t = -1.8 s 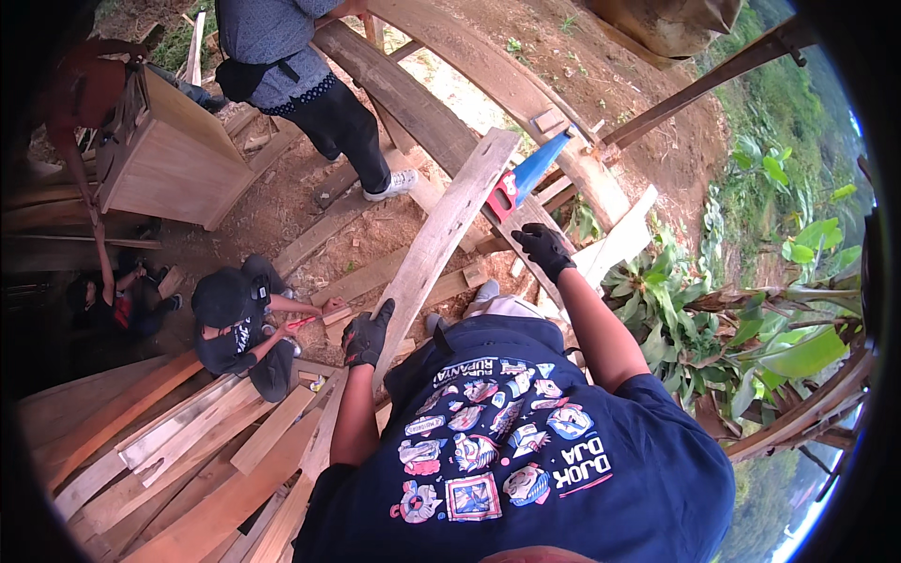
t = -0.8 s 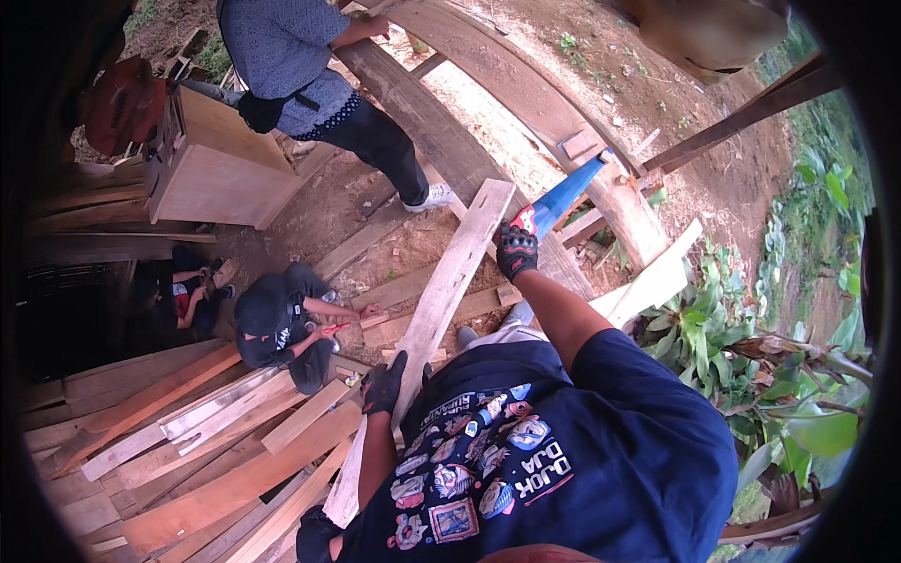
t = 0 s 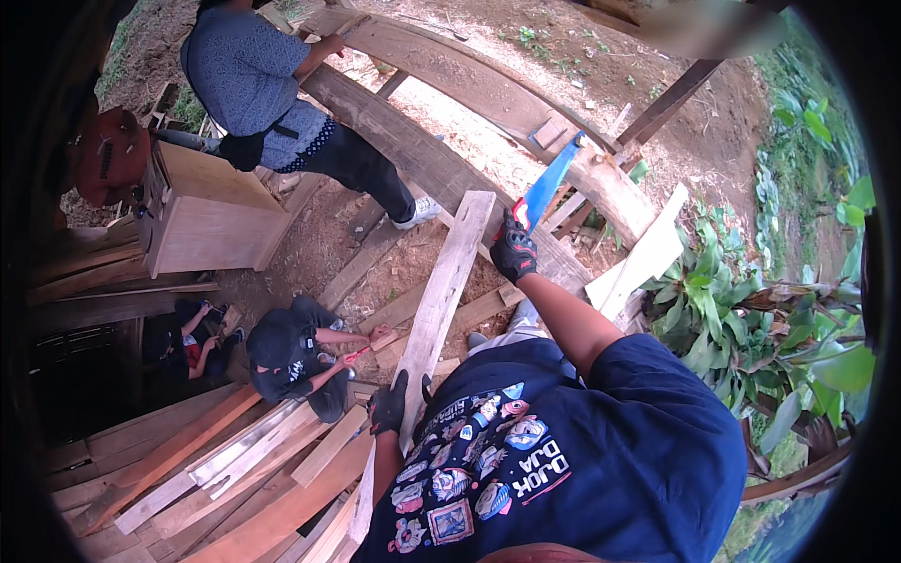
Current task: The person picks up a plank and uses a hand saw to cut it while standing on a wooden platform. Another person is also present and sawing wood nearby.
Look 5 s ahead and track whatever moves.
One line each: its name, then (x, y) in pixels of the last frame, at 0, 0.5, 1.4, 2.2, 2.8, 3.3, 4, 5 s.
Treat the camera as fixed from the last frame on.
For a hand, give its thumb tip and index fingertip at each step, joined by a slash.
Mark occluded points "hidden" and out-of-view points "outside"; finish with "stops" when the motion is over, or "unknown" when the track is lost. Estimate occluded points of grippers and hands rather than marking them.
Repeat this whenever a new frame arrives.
pale wooden plank with nail holes: (429, 327) (429, 304) (429, 293) (411, 224) (430, 184) (430, 184) (419, 197) (436, 169)
hand saw with red handle: (541, 193) (563, 199) (596, 204) (602, 215) (594, 203) (577, 199) (592, 133) (495, 149)
left hand: (405, 374)/(391, 390) (402, 356)/(390, 372) (406, 323)/(391, 341) (395, 246)/(371, 258) (399, 197)/(386, 216) (399, 192)/(390, 205) (408, 190)/(398, 204) (427, 184)/(404, 170)
right hand: (501, 244)/(510, 209) (542, 250)/(557, 216) (597, 239)/(611, 222) (609, 248)/(619, 233) (605, 246)/(617, 238) (582, 240)/(597, 236) (605, 158)/(616, 147) (517, 180)/(527, 168)

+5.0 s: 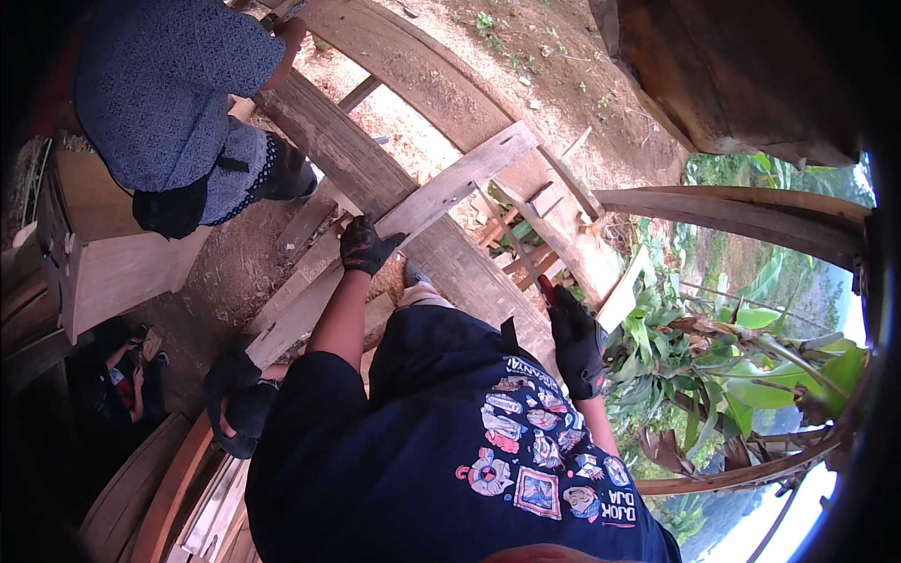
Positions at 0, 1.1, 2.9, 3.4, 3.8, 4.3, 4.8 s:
pale wooden plank with nail holes: (410, 218) (429, 198) (397, 192) (393, 227) (388, 233) (398, 234) (419, 230)
hand saw with red handle: (520, 252) (544, 245) (542, 262) (580, 267) (546, 272) (546, 280) (622, 295)
left hand: (401, 237)/(369, 213) (448, 205)/(441, 162) (444, 186)/(419, 170) (452, 210)/(442, 205) (452, 215)/(444, 200) (454, 227)/(442, 186) (469, 237)/(462, 196)
right hand: (552, 311)/(557, 290) (559, 308)/(564, 289) (573, 329)/(577, 313) (618, 338)/(622, 318) (581, 330)/(584, 314) (579, 335)/(584, 314) (663, 378)/(663, 356)

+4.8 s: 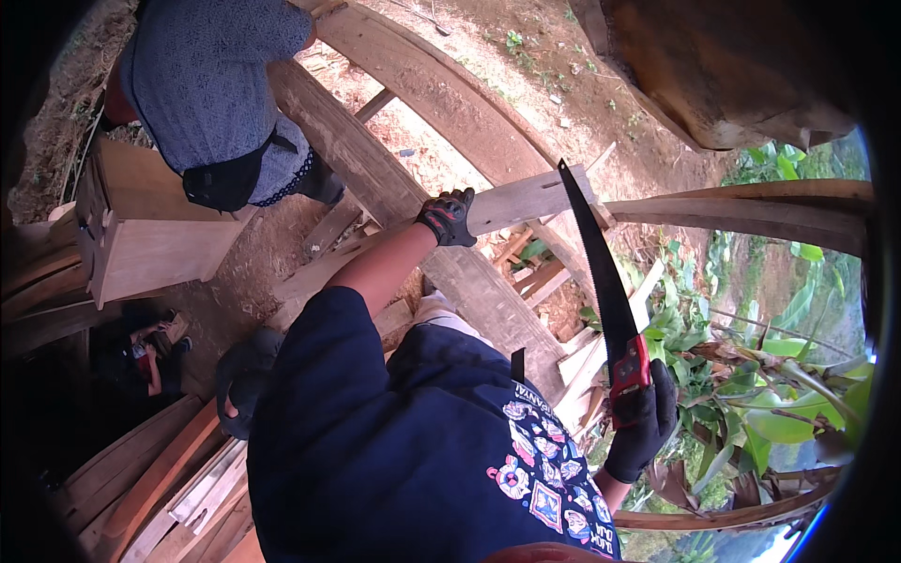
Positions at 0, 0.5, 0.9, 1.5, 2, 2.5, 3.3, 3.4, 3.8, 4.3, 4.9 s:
pale wooden plank with nail holes: (422, 229) (514, 264) (580, 284) (550, 183) (503, 174) (517, 162) (516, 160) (515, 158) (530, 166) (532, 170) (531, 174)
hand saw with red handle: (610, 296) (729, 386) (710, 396) (674, 409) (630, 344) (542, 248) (520, 233) (513, 232) (519, 215) (524, 223) (470, 204)
left hand: (470, 239)/(466, 200) (599, 333)/(636, 265) (607, 378)/(662, 362) (553, 226)/(558, 226) (471, 228)/(481, 226) (461, 271)/(452, 227) (421, 252)/(406, 206) (416, 241)/(405, 195) (444, 213)/(445, 174) (439, 225)/(416, 181) (435, 228)/(412, 186)
right hand: (651, 390)/(656, 367) (722, 466)/(734, 446) (693, 479)/(702, 462) (666, 475)/(675, 460) (640, 408)/(646, 392) (559, 296)/(563, 279) (540, 293)/(548, 274) (534, 291)/(543, 271) (533, 278)/(543, 261) (537, 283)/(548, 267) (496, 257)/(503, 237)

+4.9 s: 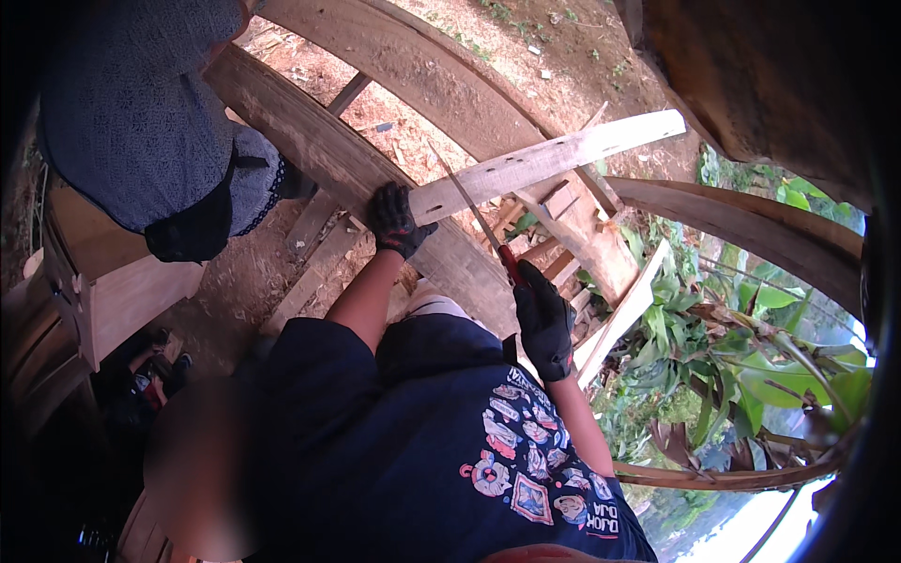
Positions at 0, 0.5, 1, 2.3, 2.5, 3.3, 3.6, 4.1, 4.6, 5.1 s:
hand saw with red handle: (487, 229) (484, 242) (482, 241) (507, 262) (509, 262) (522, 259) (529, 261) (489, 228) (500, 245) (525, 268)
left hand: (433, 227)/(404, 185) (445, 237)/(412, 200) (446, 236)/(412, 199) (452, 239)/(427, 222) (435, 223)/(424, 221) (438, 212)/(431, 218) stops
right hand: (522, 291)/(527, 265) (512, 304)/(523, 274) (509, 305)/(519, 270) (535, 311)/(540, 283) (541, 312)/(546, 284) (556, 312)/(559, 286) (564, 317)/(566, 289) (525, 268)/(523, 246) (538, 287)/(533, 266) (566, 318)/(562, 294)

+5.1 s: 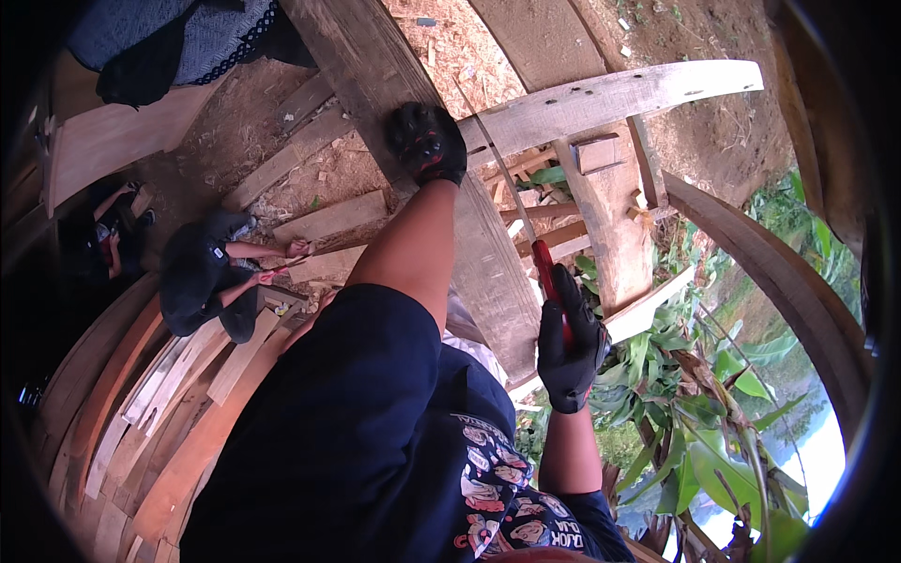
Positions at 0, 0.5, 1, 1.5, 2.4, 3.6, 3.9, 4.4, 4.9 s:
hand saw with red handle: (522, 211) (494, 173) (520, 191) (481, 119) (482, 127) (493, 156) (481, 133) (481, 124) (525, 243)
right hand: (552, 304)/(560, 270) (520, 255)/(528, 215) (554, 273)/(560, 239) (510, 177)/(512, 146) (510, 193)/(515, 161) (517, 232)/(524, 195) (506, 197)/(510, 164) (511, 184)/(516, 151) (549, 323)/(558, 288)

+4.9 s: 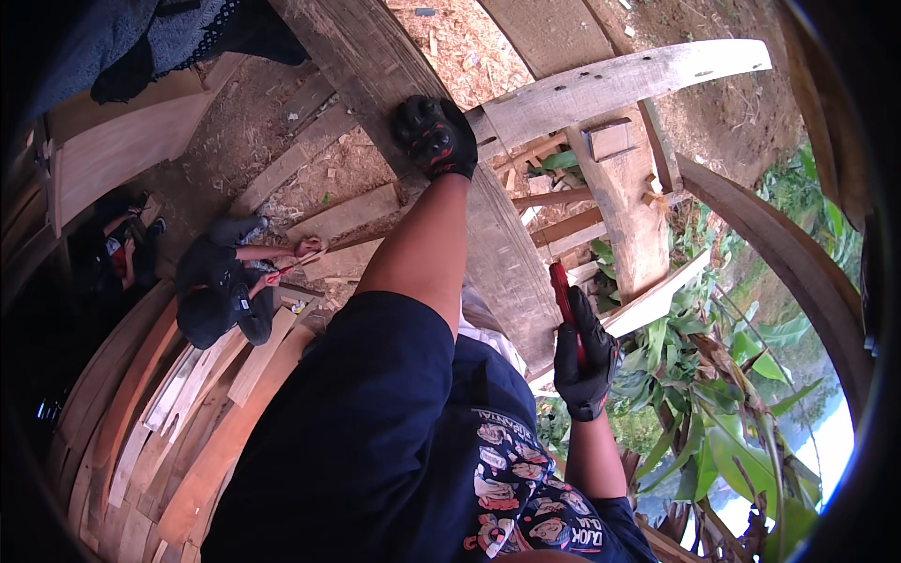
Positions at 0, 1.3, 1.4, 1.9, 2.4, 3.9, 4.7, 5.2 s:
pale wooden plank with nail holes: (591, 89) (591, 89) (592, 88) (584, 85) (597, 96) (589, 90) (595, 90) (574, 97)
hand saw with red handle: (539, 239) (522, 193) (537, 240) (485, 135) (487, 117) (479, 112) (481, 97) (514, 150)
left hand: (446, 106)/(436, 108) (448, 105)/(436, 107) (448, 105)/(438, 105) (442, 114)/(428, 111) (448, 111)/(435, 110) (445, 112)/(435, 110) (446, 115)/(428, 115) (437, 107)/(414, 107)
right hand: (567, 320)/(574, 285) (549, 275)/(556, 238) (560, 322)/(569, 285) (515, 200)/(518, 166) (507, 176)/(510, 140) (507, 174)/(506, 138) (485, 162)/(495, 112) (514, 240)/(529, 194)

